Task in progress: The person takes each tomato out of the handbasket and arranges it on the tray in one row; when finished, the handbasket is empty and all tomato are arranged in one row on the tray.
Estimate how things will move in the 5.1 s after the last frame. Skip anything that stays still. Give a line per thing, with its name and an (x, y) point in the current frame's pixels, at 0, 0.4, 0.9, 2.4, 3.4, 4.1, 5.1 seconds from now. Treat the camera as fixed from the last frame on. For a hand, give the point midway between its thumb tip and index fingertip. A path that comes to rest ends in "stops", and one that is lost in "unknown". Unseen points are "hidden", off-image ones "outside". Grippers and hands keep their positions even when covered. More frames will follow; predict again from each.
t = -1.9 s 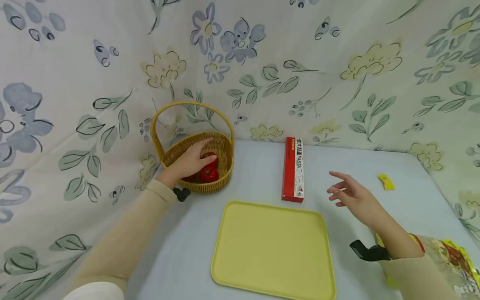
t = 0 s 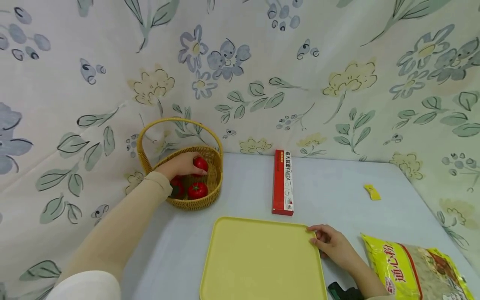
red tomato: (199, 164) (204, 161) (221, 185) (227, 228) stops
left hand: (203, 165) (208, 162) (225, 185) (230, 230) (185, 164) (188, 169) (188, 176)

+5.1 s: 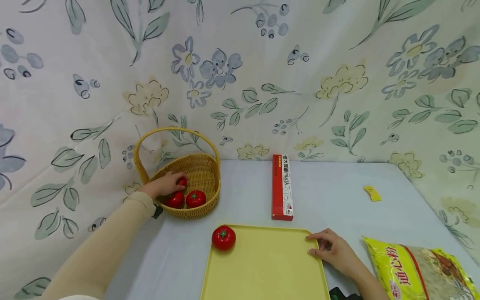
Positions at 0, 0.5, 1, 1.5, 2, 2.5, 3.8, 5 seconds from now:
red tomato: (180, 182) (183, 177) (191, 174) (210, 184) (235, 210) (244, 232) (247, 237) (246, 238)
left hand: (185, 184) (189, 178) (196, 172) (214, 184) (239, 212) (249, 234) (252, 237) (195, 183)

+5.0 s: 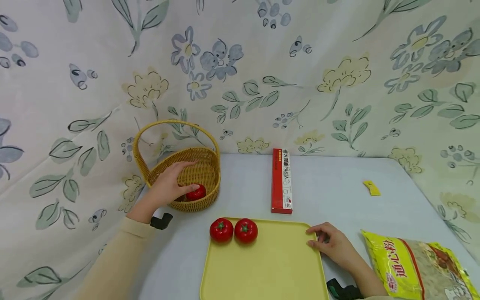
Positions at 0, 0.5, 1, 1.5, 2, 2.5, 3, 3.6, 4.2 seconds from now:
red tomato: (196, 193) (196, 193) (197, 187) (197, 187) (206, 181) (238, 193) (265, 224) (271, 232) (270, 234)
left hand: (195, 176) (195, 187) (198, 188) (200, 187) (210, 183) (243, 197) (272, 228) (278, 238) (278, 236)

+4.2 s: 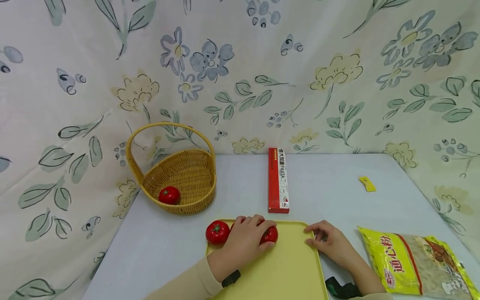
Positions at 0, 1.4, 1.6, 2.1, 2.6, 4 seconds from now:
red tomato: (169, 196) (169, 196) (169, 196) (169, 196) (169, 196) (178, 187)
left hand: (275, 236) (271, 234) (266, 226) (200, 177) (183, 181) (184, 189)

